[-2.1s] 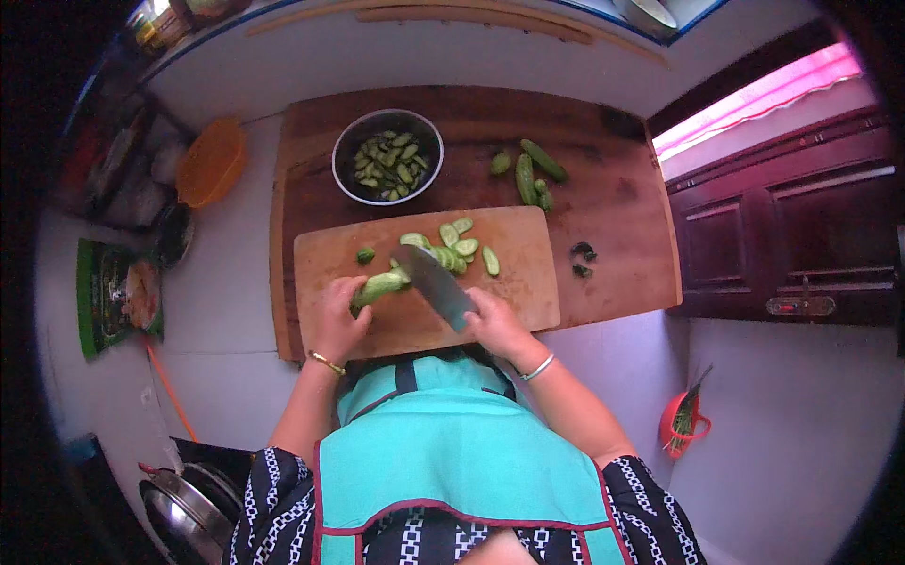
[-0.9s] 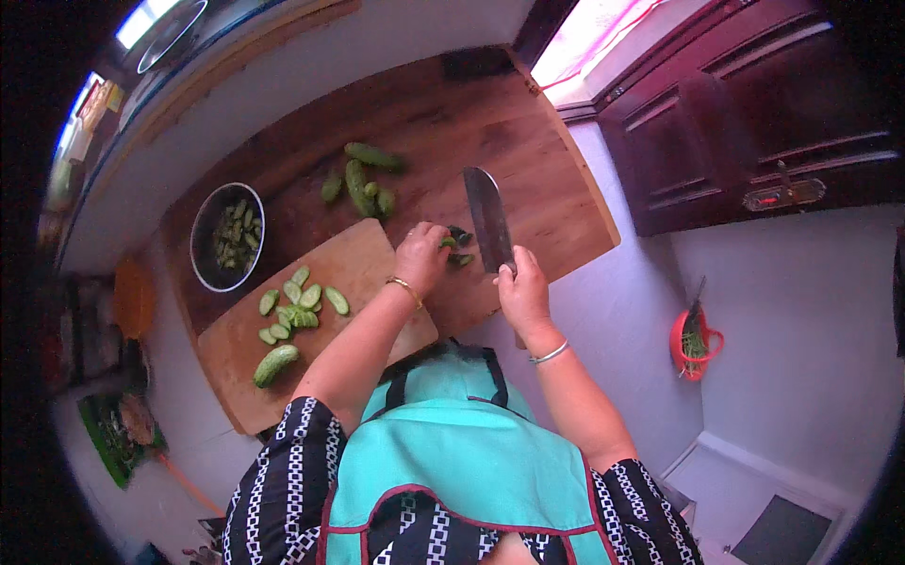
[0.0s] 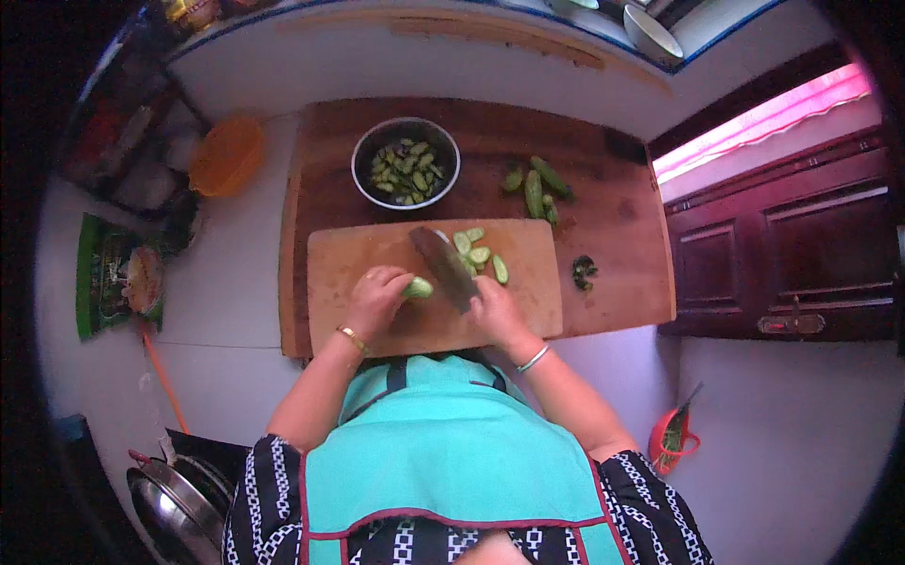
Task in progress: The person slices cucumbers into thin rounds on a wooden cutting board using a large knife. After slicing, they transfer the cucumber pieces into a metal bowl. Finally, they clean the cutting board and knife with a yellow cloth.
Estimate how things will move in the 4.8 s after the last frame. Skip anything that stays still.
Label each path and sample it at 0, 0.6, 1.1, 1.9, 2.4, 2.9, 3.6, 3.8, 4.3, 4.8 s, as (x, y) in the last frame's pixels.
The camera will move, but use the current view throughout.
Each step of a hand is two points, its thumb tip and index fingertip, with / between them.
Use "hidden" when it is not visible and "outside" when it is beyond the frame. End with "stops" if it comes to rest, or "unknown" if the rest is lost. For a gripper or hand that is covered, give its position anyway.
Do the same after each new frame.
large kitchen knife: (444, 270) (431, 285) (431, 281) (431, 284) (436, 282) (427, 280) (421, 277) (424, 279) (417, 276) (423, 285)
long cucumber piece: (412, 287) (430, 292) (433, 292) (434, 296) (436, 295) (432, 295) stops
left hand: (400, 296)/(410, 279) (422, 305)/(435, 293) (420, 303)/(432, 291) (421, 303)/(430, 294) (422, 303)/(429, 293) (421, 304)/(428, 294) (418, 302)/(424, 296) (420, 300)/(425, 294) (411, 304)/(419, 293) (410, 304)/(420, 295)
right hand: (473, 298)/(471, 280) (471, 318)/(469, 309) (470, 317)/(470, 311) (463, 315)/(463, 308) (463, 314)/(464, 307) (459, 315)/(460, 307) (455, 312)/(454, 305) stops

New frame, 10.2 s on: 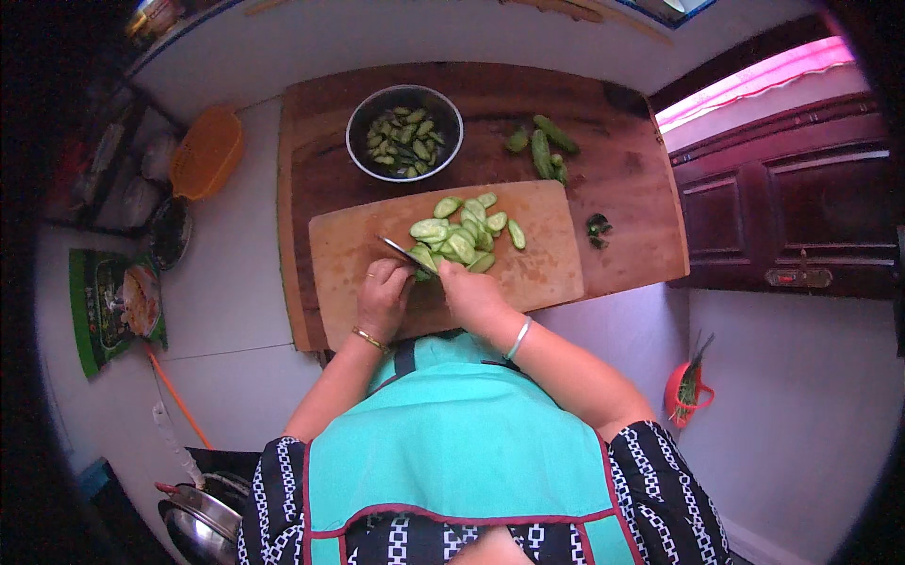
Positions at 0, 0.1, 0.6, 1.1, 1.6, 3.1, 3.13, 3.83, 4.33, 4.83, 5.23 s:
large kitchen knife: (413, 258) (410, 250) (413, 255) (411, 253) (411, 258) (407, 251) (407, 250) (445, 238) (564, 208) (540, 233) (498, 254)
left hand: (410, 279)/(410, 271) (408, 279)/(408, 270) (405, 282)/(407, 268) (412, 278)/(411, 269) (412, 281)/(412, 269) (404, 283)/(404, 277) (405, 283)/(404, 276) (439, 269)/(430, 253) (563, 256)/(562, 242) (558, 260)/(559, 241) (504, 257)/(505, 226)
right hand: (449, 284)/(447, 272) (450, 282)/(448, 270) (453, 279)/(450, 270) (457, 276)/(455, 269) (452, 280)/(454, 273) (448, 285)/(446, 275) (448, 284)/(446, 274) (495, 264)/(480, 245) (605, 242)/(598, 221) (572, 238)/(575, 232) (529, 273)/(532, 269)

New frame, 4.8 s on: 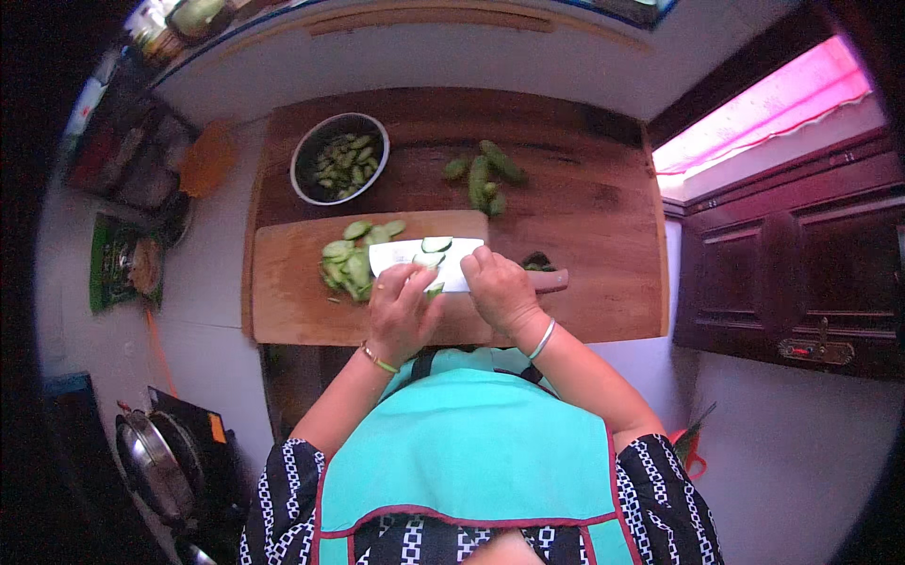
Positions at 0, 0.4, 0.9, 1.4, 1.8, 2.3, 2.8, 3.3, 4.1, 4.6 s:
large kitchen knife: (431, 266) (382, 282) (462, 273) (433, 261) (405, 277) (410, 231) (370, 173) (379, 141) (389, 266) (340, 183)
pile of cucumber slices: (353, 260) (353, 260) (380, 259) (391, 259) (385, 256) (393, 222) (357, 146) (344, 160) stops
left hand: (439, 297)/(435, 276) (397, 285)/(404, 255) (365, 254)/(362, 230) (408, 281)/(382, 236) (403, 271)/(377, 239) (408, 232)/(385, 195) (373, 155)/(362, 131) (377, 161)/(367, 127) (372, 278)/(364, 246) (356, 205)/(330, 173)
right hand: (471, 275)/(473, 269) (410, 305)/(411, 301) (486, 313)/(492, 298) (443, 293)/(457, 269) (402, 310)/(414, 282) (405, 279)/(417, 252) (369, 205)/(379, 181) (380, 180)/(397, 154) (406, 286)/(414, 268) (359, 228)/(366, 205)

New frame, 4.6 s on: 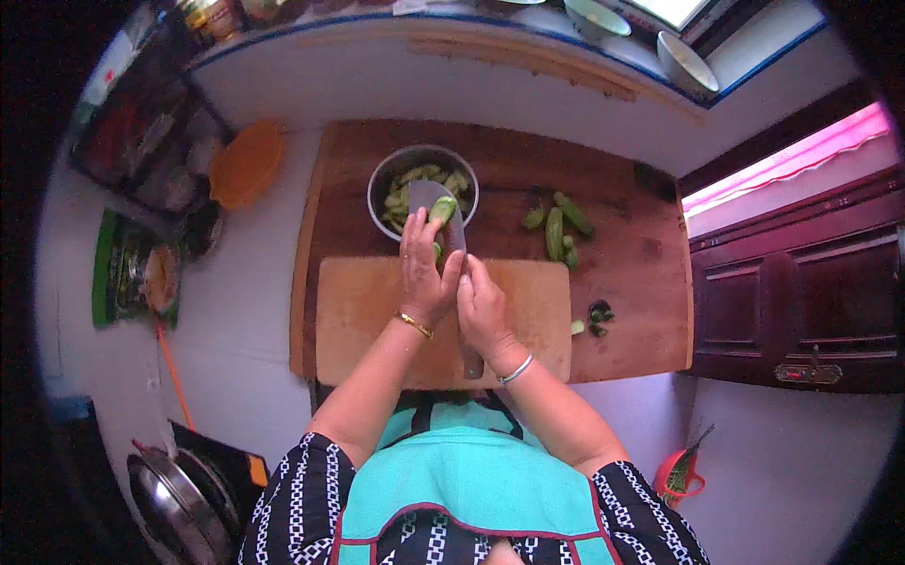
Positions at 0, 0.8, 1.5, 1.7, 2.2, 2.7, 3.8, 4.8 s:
large kitchen knife: (441, 229) (503, 210) (618, 248) (601, 232) (506, 281) (486, 297) (462, 312) (458, 308)
short cucumber piece: (533, 218) (533, 218) (531, 218) (499, 250) (453, 314) (449, 314) (455, 321) (456, 322)
left hand: (461, 254)/(436, 218) (466, 191)/(463, 183) (524, 230)/(520, 209) (497, 255)/(496, 238) (447, 323)/(448, 302) (441, 316)/(444, 299) (441, 326)/(452, 317) (441, 326)/(451, 317)
right hand: (463, 279)/(467, 255) (522, 244)/(522, 232) (621, 278)/(623, 267) (602, 272)/(608, 253) (526, 327)/(534, 296) (515, 343)/(510, 316) (494, 347)/(494, 342) (488, 347)/(489, 340)

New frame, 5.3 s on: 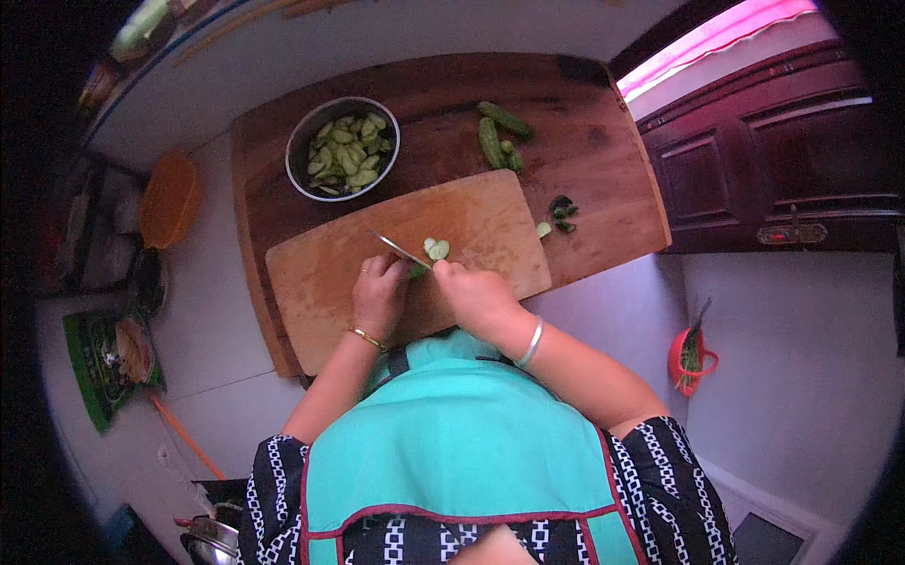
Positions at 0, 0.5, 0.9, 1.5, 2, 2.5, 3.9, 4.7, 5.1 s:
large kitchen knife: (404, 251) (408, 251) (406, 255) (393, 260) (395, 264) (393, 262) (386, 265) (498, 187) (474, 178)
short cucumber piece: (416, 267) (412, 267) (410, 266) (402, 270) (397, 272) (392, 272) (389, 277) (497, 259) (497, 259)
left hand: (400, 276)/(406, 264) (402, 273)/(403, 264) (399, 274)/(399, 267) (395, 275)/(392, 269) (394, 277)/(393, 273) (391, 280)/(392, 273) (392, 292)/(390, 283) (430, 193)/(432, 182) (404, 194)/(400, 189)
right hand: (450, 282)/(451, 274) (447, 282)/(446, 271) (443, 284)/(444, 276) (437, 284)/(439, 276) (440, 285)/(438, 279) (438, 285)/(436, 278) (432, 284)/(431, 279) (542, 227)/(537, 214) (525, 213)/(518, 204)

